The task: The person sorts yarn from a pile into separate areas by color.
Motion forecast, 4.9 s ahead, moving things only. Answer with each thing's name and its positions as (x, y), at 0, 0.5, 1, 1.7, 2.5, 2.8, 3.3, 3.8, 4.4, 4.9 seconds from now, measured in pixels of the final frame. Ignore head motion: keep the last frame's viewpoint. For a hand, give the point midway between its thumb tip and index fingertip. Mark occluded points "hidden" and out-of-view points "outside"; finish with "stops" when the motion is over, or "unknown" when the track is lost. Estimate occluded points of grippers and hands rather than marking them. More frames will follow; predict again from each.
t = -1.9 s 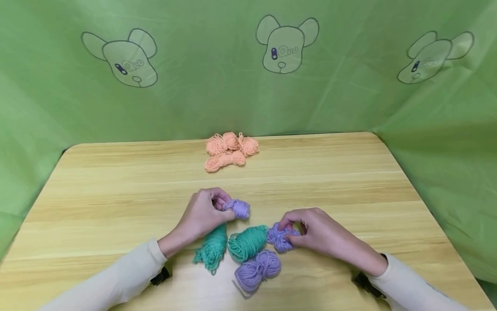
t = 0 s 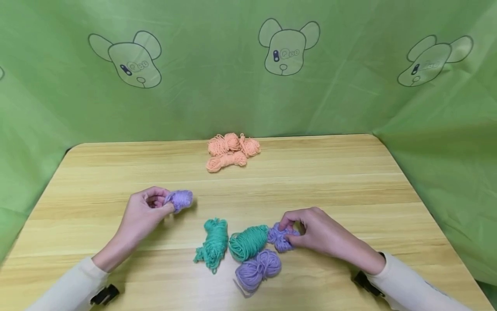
small wound purple yarn bundle: (180, 200) (159, 204) (141, 213) (117, 224) (107, 231) stops
loose purple yarn bundle: (283, 237) (283, 237) (283, 237) (283, 237) (283, 235) (284, 230) (281, 215) (266, 206) (244, 200) (209, 200)
left hand: (186, 201) (165, 205) (149, 214) (125, 225) (116, 233) stops
right hand: (295, 235) (296, 236) (296, 235) (295, 234) (297, 232) (299, 228) (300, 214) (285, 206) (263, 200) (229, 199)

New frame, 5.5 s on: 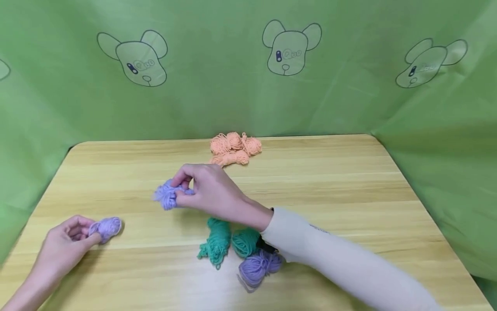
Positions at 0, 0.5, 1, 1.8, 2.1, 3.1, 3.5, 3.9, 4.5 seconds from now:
loose purple yarn bundle: (169, 194) (142, 213) (135, 215) (131, 223) (132, 225) (135, 227) stops
left hand: (116, 231) (117, 229) (116, 229) (119, 222) (120, 223) (135, 220) (132, 219) stops
right hand: (189, 192) (163, 207) (155, 211) (151, 217) (151, 219) (154, 217) (154, 205) (163, 196) (186, 190)

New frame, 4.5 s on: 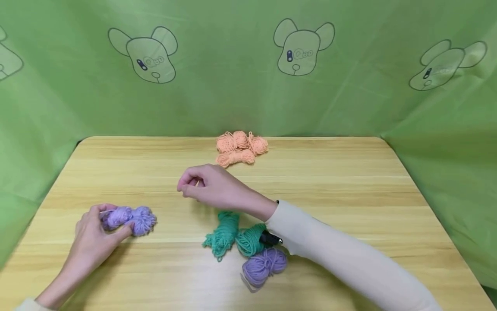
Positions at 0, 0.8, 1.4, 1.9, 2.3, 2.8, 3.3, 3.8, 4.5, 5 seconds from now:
right hand: (194, 190) (213, 203) (234, 217) (243, 222) (249, 227) (256, 233) (265, 237) (276, 247) (283, 262) (288, 264)

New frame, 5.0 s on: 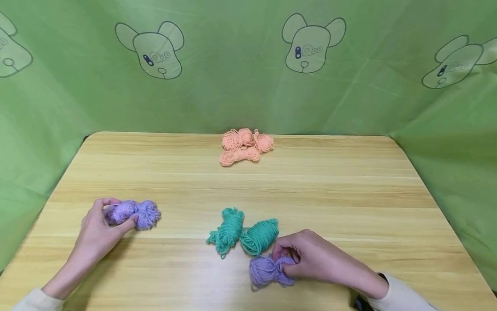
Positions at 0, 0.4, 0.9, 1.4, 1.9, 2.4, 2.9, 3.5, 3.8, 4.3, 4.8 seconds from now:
large tied purple yarn skein: (273, 271) (270, 271) (257, 273) (227, 263) (209, 235) (188, 212) (165, 199) (149, 187) (143, 184) (142, 187) (140, 191)
right hand: (292, 264) (289, 266) (277, 267) (249, 257) (230, 229) (209, 207) (188, 193) (171, 183) (165, 179) (162, 181) (159, 187)

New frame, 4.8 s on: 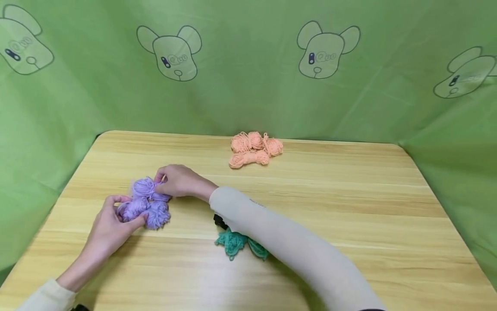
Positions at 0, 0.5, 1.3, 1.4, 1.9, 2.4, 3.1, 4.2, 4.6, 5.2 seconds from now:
oval green yarn skein: (259, 247) (259, 247) (259, 247) (259, 247) (259, 247) (259, 247) (259, 247) (274, 235) (278, 239) (283, 245)
frayed green yarn bundle: (231, 243) (231, 243) (231, 243) (231, 243) (231, 243) (231, 243) (231, 243) (246, 227) stops
left hand: (152, 208) (147, 202) (153, 194) (154, 193) (169, 191) (186, 194) (213, 205) (248, 230) stops
right hand: (170, 187) (172, 176) (194, 171) (199, 171) (216, 174) (238, 184) (264, 201) (279, 232) (283, 237) (291, 241)

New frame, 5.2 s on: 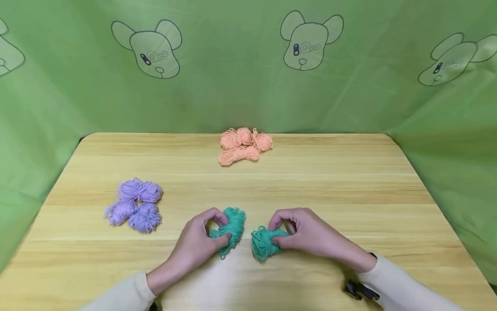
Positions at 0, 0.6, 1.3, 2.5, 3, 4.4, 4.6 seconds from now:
oval green yarn skein: (269, 243) (283, 231) (308, 218) (347, 207) (363, 205) (379, 207) (378, 207)
frayed green yarn bundle: (231, 230) (229, 230) (230, 229) (232, 229) (233, 230) (265, 221) (276, 219)
left hand: (242, 230) (241, 230) (242, 227) (243, 230) (243, 230) (273, 220) (285, 218)
right hand: (282, 237) (299, 227) (323, 214) (362, 203) (379, 202) (395, 207) (395, 206)

